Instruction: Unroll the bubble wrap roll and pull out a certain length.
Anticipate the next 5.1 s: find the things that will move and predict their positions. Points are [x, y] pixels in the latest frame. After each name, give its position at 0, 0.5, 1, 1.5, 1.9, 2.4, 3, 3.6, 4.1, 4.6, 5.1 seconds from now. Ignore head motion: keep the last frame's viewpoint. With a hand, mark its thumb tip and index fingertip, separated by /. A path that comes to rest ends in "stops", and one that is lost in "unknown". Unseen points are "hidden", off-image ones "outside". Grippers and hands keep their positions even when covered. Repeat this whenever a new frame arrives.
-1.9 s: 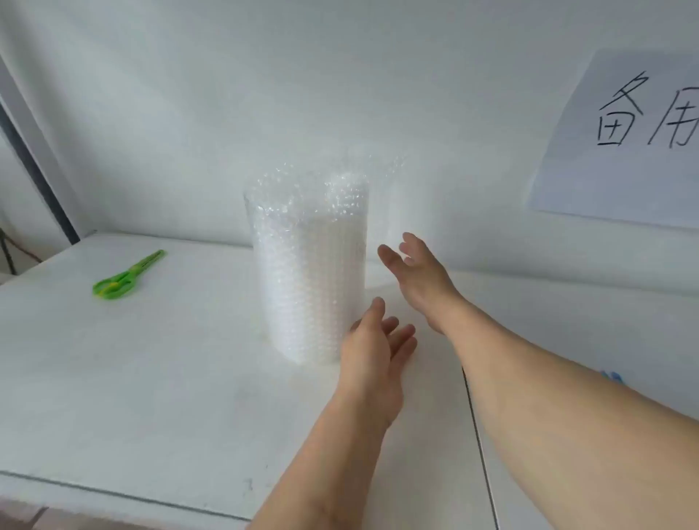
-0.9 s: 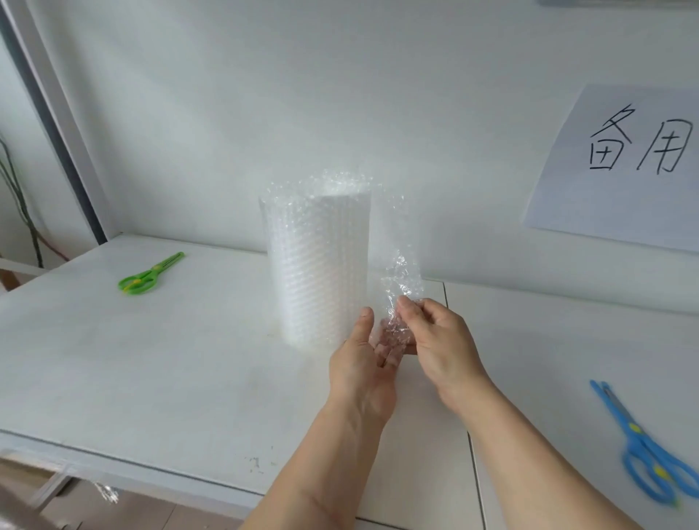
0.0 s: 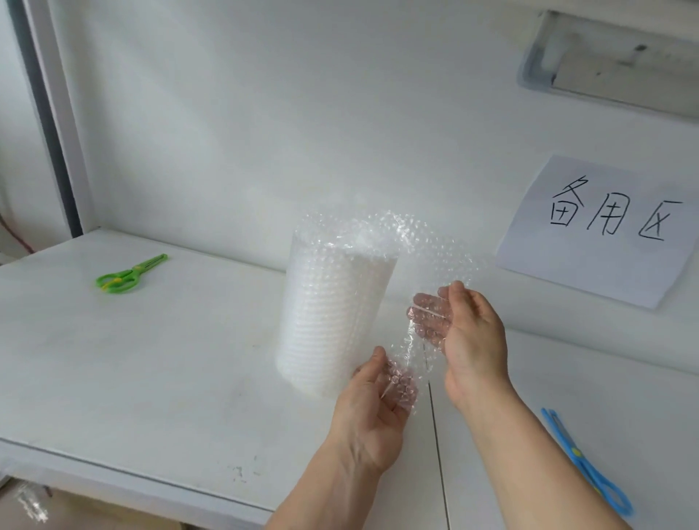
bubble wrap roll: [334, 306] [329, 311] [322, 315] [315, 314] [308, 318] [305, 321] [295, 319] [297, 317] stops
left hand: [392, 348]/[394, 358] [387, 339]/[393, 345] [403, 355]/[390, 349] [380, 344]/[382, 341] [378, 336]/[388, 348] [389, 344]/[388, 355] [388, 348]/[379, 336] [391, 338]/[402, 342] [406, 343]/[417, 350] [422, 358]/[422, 362] [421, 357]/[422, 360]
right hand: [454, 277]/[436, 290] [454, 289]/[436, 307] [431, 264]/[467, 229] [433, 260]/[448, 252] [428, 251]/[442, 241] [424, 244]/[430, 240] [431, 238]/[438, 249] [473, 267]/[495, 262] [514, 367]/[541, 354] [575, 456]/[574, 462] [572, 457]/[583, 458]

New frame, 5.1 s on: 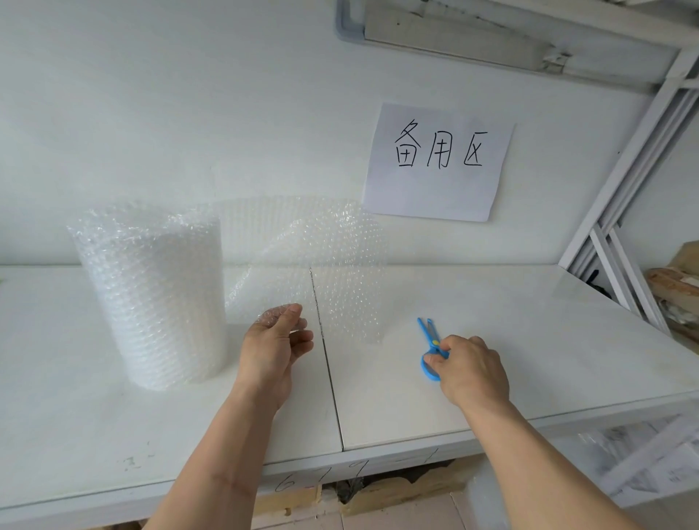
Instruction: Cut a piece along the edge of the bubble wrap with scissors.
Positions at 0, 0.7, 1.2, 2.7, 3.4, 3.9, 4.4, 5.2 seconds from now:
blue scissors: [435, 348] [409, 350] [396, 343] [343, 342] [334, 316] [337, 318] stops
left hand: [300, 306]/[302, 308] [301, 306]/[303, 308] [294, 305]/[294, 306] [315, 299]/[311, 299] [319, 296]/[319, 303] [322, 298]/[320, 303] [325, 299]/[326, 305] [325, 297]/[326, 306]
right hand: [432, 347]/[442, 346] [416, 361]/[426, 369] [389, 351]/[390, 341] [333, 353]/[331, 366] [321, 327]/[314, 339] [320, 335]/[319, 342] stops

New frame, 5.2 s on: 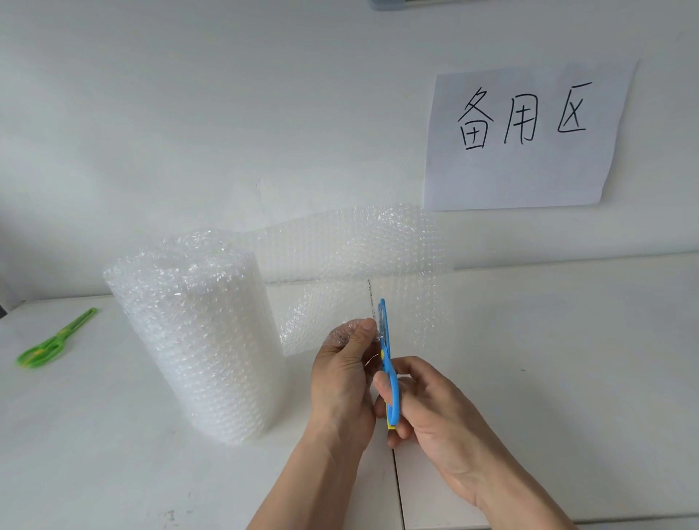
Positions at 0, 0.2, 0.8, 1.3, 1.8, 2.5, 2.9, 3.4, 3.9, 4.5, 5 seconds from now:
blue scissors: [388, 361] [388, 357] [388, 362] [384, 365] [386, 367] [389, 361] [389, 357] [385, 359] [391, 354] [391, 353] [396, 346]
left hand: [376, 323]/[378, 334] [376, 324]/[379, 337] [373, 323]/[376, 335] [373, 319]/[375, 331] [375, 321]/[377, 333] [377, 323]/[380, 337] [381, 326]/[384, 339] [377, 320]/[378, 344] [385, 326]/[386, 346] stops
right hand: [366, 375]/[370, 381] [375, 372]/[368, 377] [373, 372]/[367, 386] [367, 374]/[372, 395] [371, 383]/[370, 387] [377, 378]/[373, 380] [372, 372]/[376, 381] [367, 376]/[370, 378] [380, 368]/[382, 381] [380, 364]/[383, 381] [388, 359]/[386, 373]

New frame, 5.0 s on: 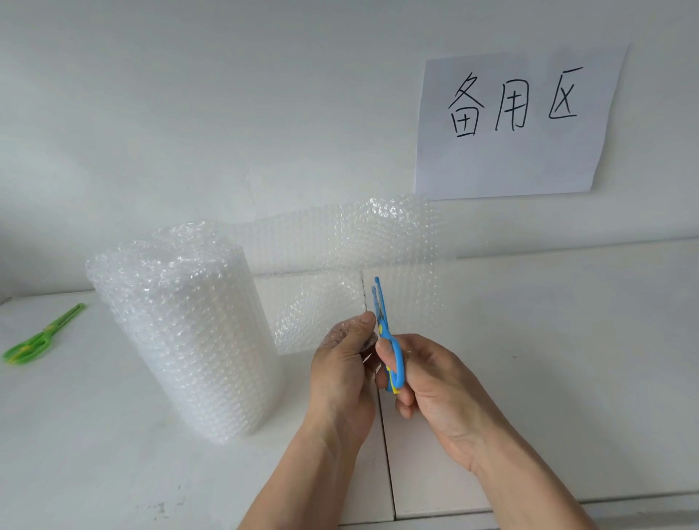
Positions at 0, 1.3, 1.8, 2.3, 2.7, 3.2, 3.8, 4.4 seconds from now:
blue scissors: [386, 333] [388, 325] [386, 329] [390, 323] [396, 315] [401, 308] [407, 294] [410, 285]
left hand: [376, 318]/[379, 333] [377, 316]/[393, 332] [375, 319]/[389, 338] [379, 320]/[386, 332] [381, 323]/[392, 339] [382, 325]/[388, 334] [383, 328]/[391, 336] [392, 339]/[393, 339]
right hand: [378, 347]/[375, 362] [378, 335]/[377, 362] [377, 340]/[384, 373] [380, 330]/[381, 364] [383, 319]/[385, 350] [388, 311]/[384, 338] [395, 298]/[392, 324] [400, 289]/[394, 310]

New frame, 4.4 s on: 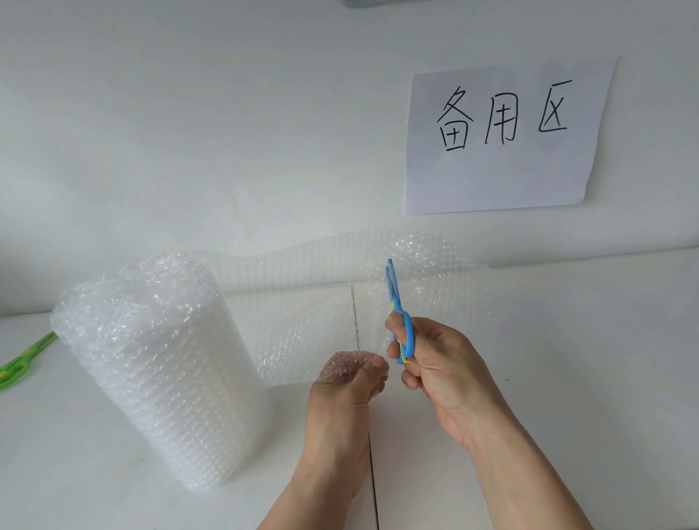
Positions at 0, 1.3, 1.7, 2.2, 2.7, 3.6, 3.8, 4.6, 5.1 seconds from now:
blue scissors: [398, 309] [406, 298] [409, 294] [409, 291] [410, 285] [410, 300] [416, 297] [417, 290] [429, 281]
left hand: [380, 363]/[382, 364] [386, 370]/[385, 373] [389, 373]/[387, 374] [390, 374]/[387, 375] [388, 377]/[387, 378] [378, 370]/[377, 374] [376, 370]/[377, 375] [386, 366]/[392, 377] [390, 370]/[394, 380]
right hand: [386, 314]/[381, 336] [395, 307]/[391, 320] [400, 302]/[396, 314] [402, 297]/[392, 311] [410, 295]/[393, 304] [411, 314]/[393, 325] [419, 305]/[394, 317] [425, 291]/[400, 311] [437, 284]/[410, 300]

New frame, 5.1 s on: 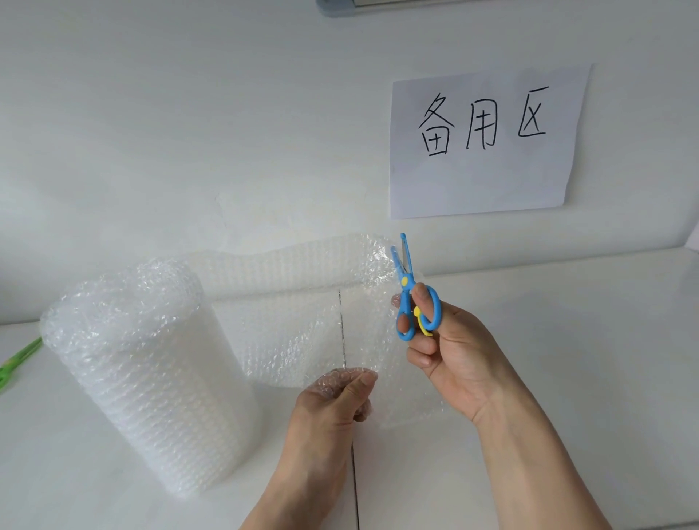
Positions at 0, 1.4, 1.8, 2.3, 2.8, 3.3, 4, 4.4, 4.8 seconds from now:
bubble wrap roll: [156, 376] [164, 369] [166, 369] [164, 369] [166, 369] [172, 369] [173, 365] stops
blue scissors: [408, 285] [422, 274] [425, 273] [423, 275] [433, 275] [431, 279] [449, 296] [440, 315] [452, 320]
left hand: [372, 374]/[376, 384] [377, 387]/[379, 391] [376, 391]/[377, 397] [371, 398]/[370, 405] [364, 401]/[358, 419] [363, 388]/[362, 401] [372, 400]/[366, 434] [329, 390]/[312, 431] [329, 371]/[340, 395]
right hand: [415, 288]/[391, 305] [431, 278]/[405, 294] [433, 280]/[409, 294] [427, 283]/[406, 295] [440, 283]/[416, 294] [433, 282]/[417, 301] [466, 288]/[433, 310] [460, 309]/[428, 332] [471, 308]/[431, 336]

